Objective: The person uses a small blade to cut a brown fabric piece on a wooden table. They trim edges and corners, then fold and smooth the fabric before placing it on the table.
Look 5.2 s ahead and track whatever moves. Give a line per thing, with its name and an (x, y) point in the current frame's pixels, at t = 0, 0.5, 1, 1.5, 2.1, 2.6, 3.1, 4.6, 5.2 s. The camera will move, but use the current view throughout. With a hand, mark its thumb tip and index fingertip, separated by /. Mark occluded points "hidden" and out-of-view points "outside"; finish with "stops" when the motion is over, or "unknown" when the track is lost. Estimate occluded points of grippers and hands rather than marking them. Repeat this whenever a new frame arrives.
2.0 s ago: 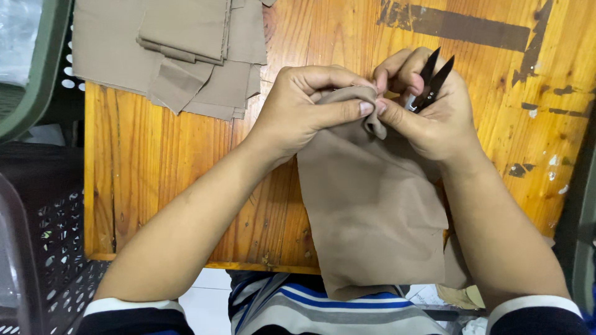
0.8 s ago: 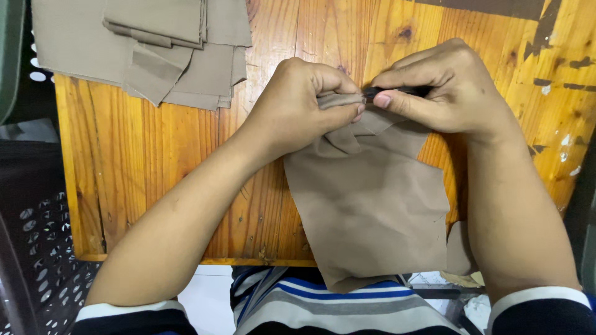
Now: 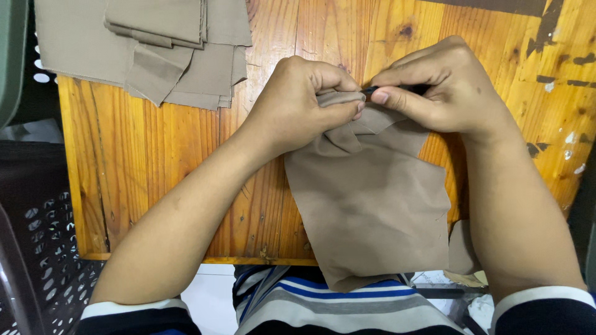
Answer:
brown fabric piece with triangular flap: (371, 195) (372, 197) (378, 196) (381, 195) (383, 195) (378, 195) stops
black thread snips: (399, 89) (399, 85) (432, 80) (462, 55) (434, 66) (426, 64) (454, 42) hidden hidden
left hand: (361, 106)/(357, 112) (360, 106)/(357, 106) (365, 85)/(372, 68) (346, 71)/(346, 72) (352, 71)/(353, 78) (366, 109)/(359, 90) (368, 101)/(363, 94) (370, 96)/(369, 84) (373, 97)/(364, 93)
right hand: (370, 97)/(365, 94) (372, 90)/(370, 89) (376, 105)/(378, 87) (420, 68)/(399, 54) (383, 83)/(381, 77) (375, 79)/(375, 80) (407, 43)/(406, 53) (404, 85)/(391, 114) (393, 84)/(388, 115)

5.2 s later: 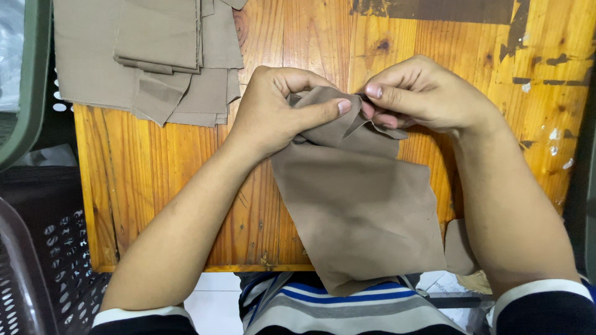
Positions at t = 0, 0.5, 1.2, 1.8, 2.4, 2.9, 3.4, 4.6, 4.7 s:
brown fabric piece with triangular flap: (359, 197) (360, 198) (369, 177) (364, 149) (447, 171) (444, 144) (433, 107) (454, 104) (481, 119)
black thread snips: hidden hidden (454, 33) (480, 68) (590, 101) (567, 110) (539, 230) outside outside
left hand: (349, 105)/(342, 102) (349, 105)/(342, 103) (340, 107)/(338, 78) (266, 28)/(275, 0) (296, 65)/outside (286, 49)/outside outside (294, 139)/(274, 121) (265, 178)/(241, 115)
right hand: (367, 93)/(367, 121) (366, 96)/(366, 120) (410, 36)/(415, 38) (429, 82)/(484, 97) (519, 111)/(576, 119) (509, 118)/(557, 115) (535, 228)/(532, 226) outside outside

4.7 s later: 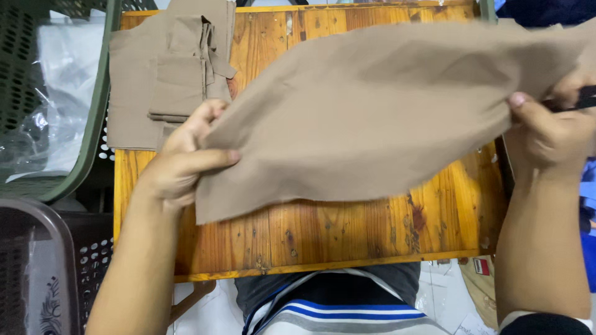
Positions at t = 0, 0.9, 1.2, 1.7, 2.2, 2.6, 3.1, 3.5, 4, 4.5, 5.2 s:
brown fabric piece with triangular flap: (372, 114) (369, 136) (320, 147) (298, 150) (283, 147) (298, 149) (297, 157) (299, 165) (308, 166) (316, 160) (302, 166)
black thread snips: (582, 99) (479, 60) (453, 51) (445, 49) (436, 66) (465, 89) (396, 58) (454, 53) (444, 38) (434, 61) (447, 80)
left hand: (240, 157)/(224, 123) (205, 209)/(223, 181) (224, 210)/(196, 163) (198, 197)/(159, 150) (160, 175)/(122, 162) (185, 187)/(156, 159) (264, 223)/(256, 183) (239, 219)/(206, 175) (181, 205)/(134, 185) (144, 197)/(98, 192) (242, 222)/(228, 172)
right hand: (512, 96)/(555, 104) (507, 22)/(518, 34) (427, 62)/(452, 54) (422, 58)/(444, 52) (427, 71)/(446, 70) (436, 96)/(479, 103) (377, 70)/(401, 67) (426, 71)/(455, 63) (409, 56)/(438, 55) (428, 63)/(437, 71) (418, 80)/(451, 87)

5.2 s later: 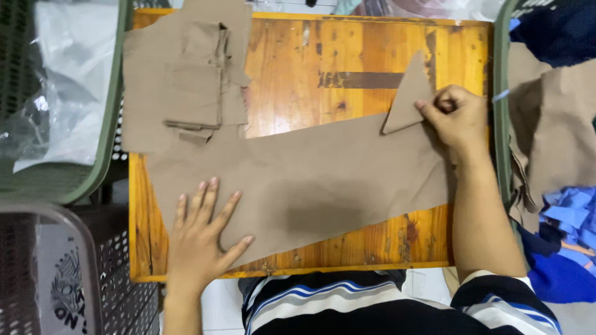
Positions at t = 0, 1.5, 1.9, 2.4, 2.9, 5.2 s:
brown fabric piece with triangular flap: (307, 184) (311, 193) (317, 190) (315, 188) (306, 197) (390, 169)
left hand: (252, 237)/(239, 192) (387, 130)/(396, 112) (386, 92)/(372, 82) (386, 82)/(386, 71) (401, 176)/(419, 136) (288, 222)/(288, 207)
right hand: (420, 101)/(451, 113) (437, 196)/(454, 200) (445, 195)/(469, 207) (445, 206)/(467, 216) (448, 208)/(462, 211) (490, 151)/(486, 145)

